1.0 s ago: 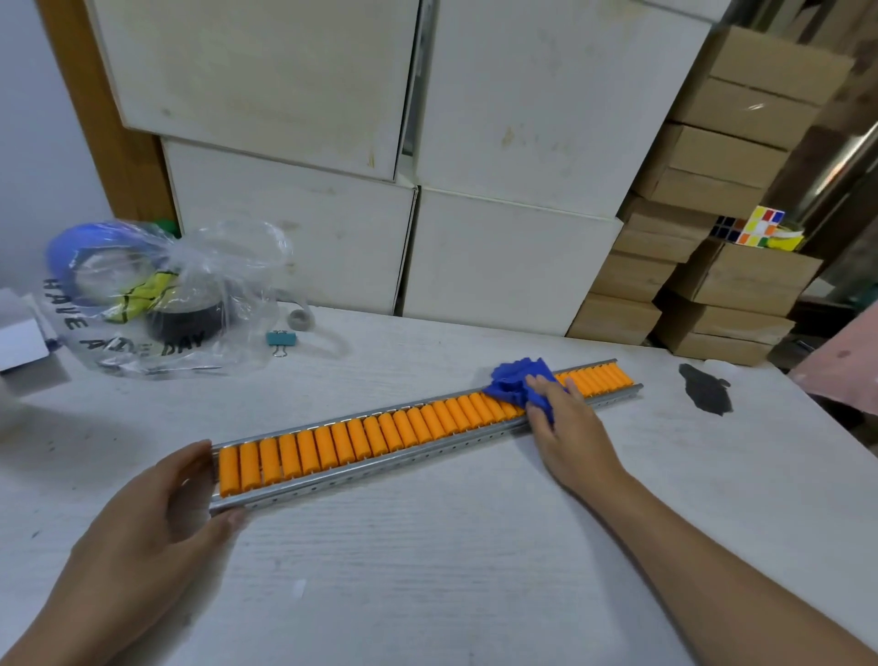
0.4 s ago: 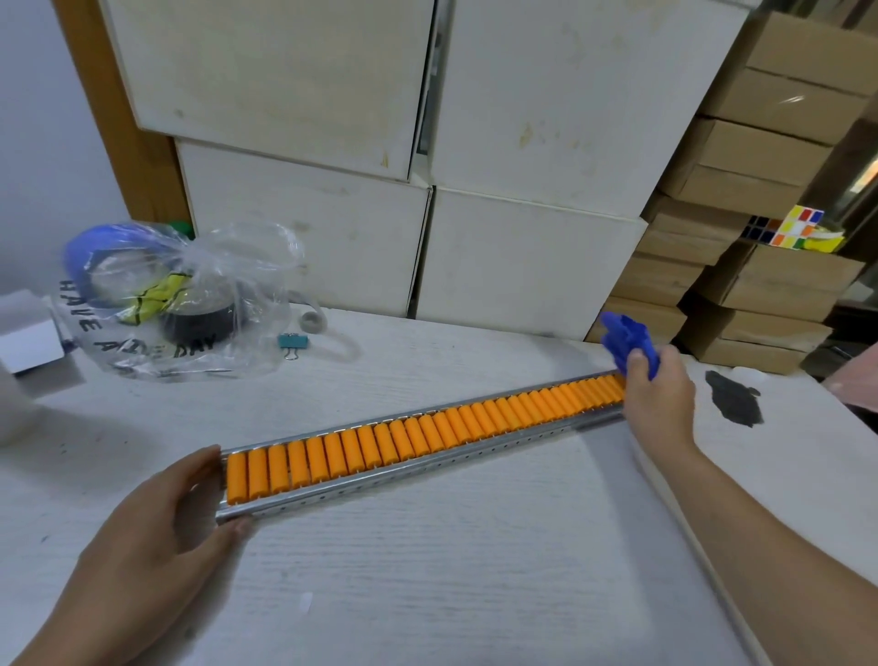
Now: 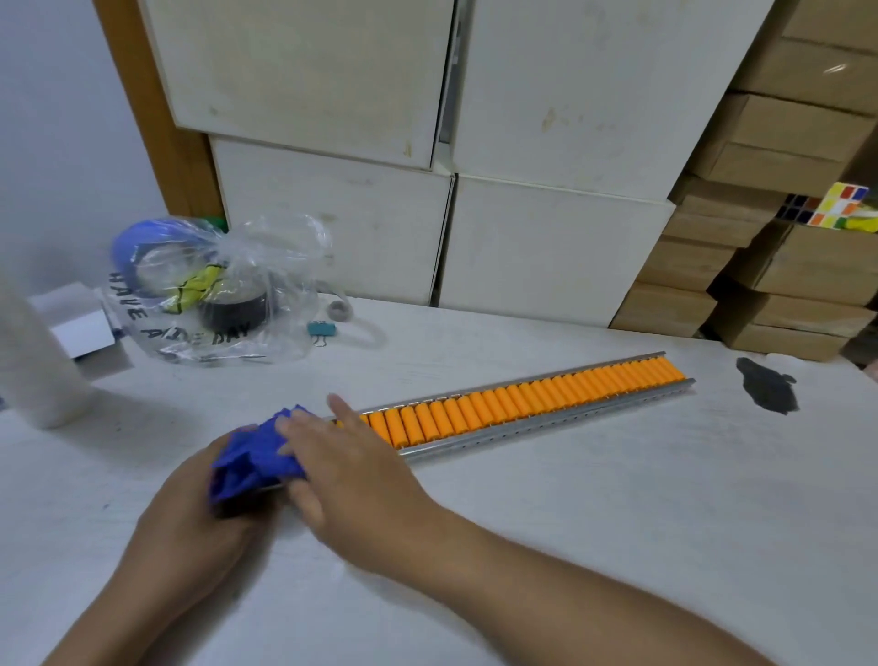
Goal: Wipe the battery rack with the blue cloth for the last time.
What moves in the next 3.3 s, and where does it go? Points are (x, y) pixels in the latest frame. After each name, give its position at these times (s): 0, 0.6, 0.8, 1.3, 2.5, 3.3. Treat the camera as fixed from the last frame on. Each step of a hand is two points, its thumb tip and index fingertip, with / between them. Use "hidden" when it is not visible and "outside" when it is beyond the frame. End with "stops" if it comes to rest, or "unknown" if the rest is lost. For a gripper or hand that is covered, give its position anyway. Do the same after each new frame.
blue cloth: (258, 460) (432, 411) (517, 386) (685, 348) (504, 532) (504, 532)
left hand: (274, 503)/(293, 432) (293, 501)/(290, 427) (297, 500)/(282, 423) (295, 498)/(279, 419) (290, 498)/(242, 410) (286, 509)/(255, 426)
right hand: (297, 474)/(290, 425) (440, 440)/(433, 398) (526, 410)/(524, 376) (702, 352)/(702, 369) (260, 518)/(271, 427) (619, 379)/(613, 351)

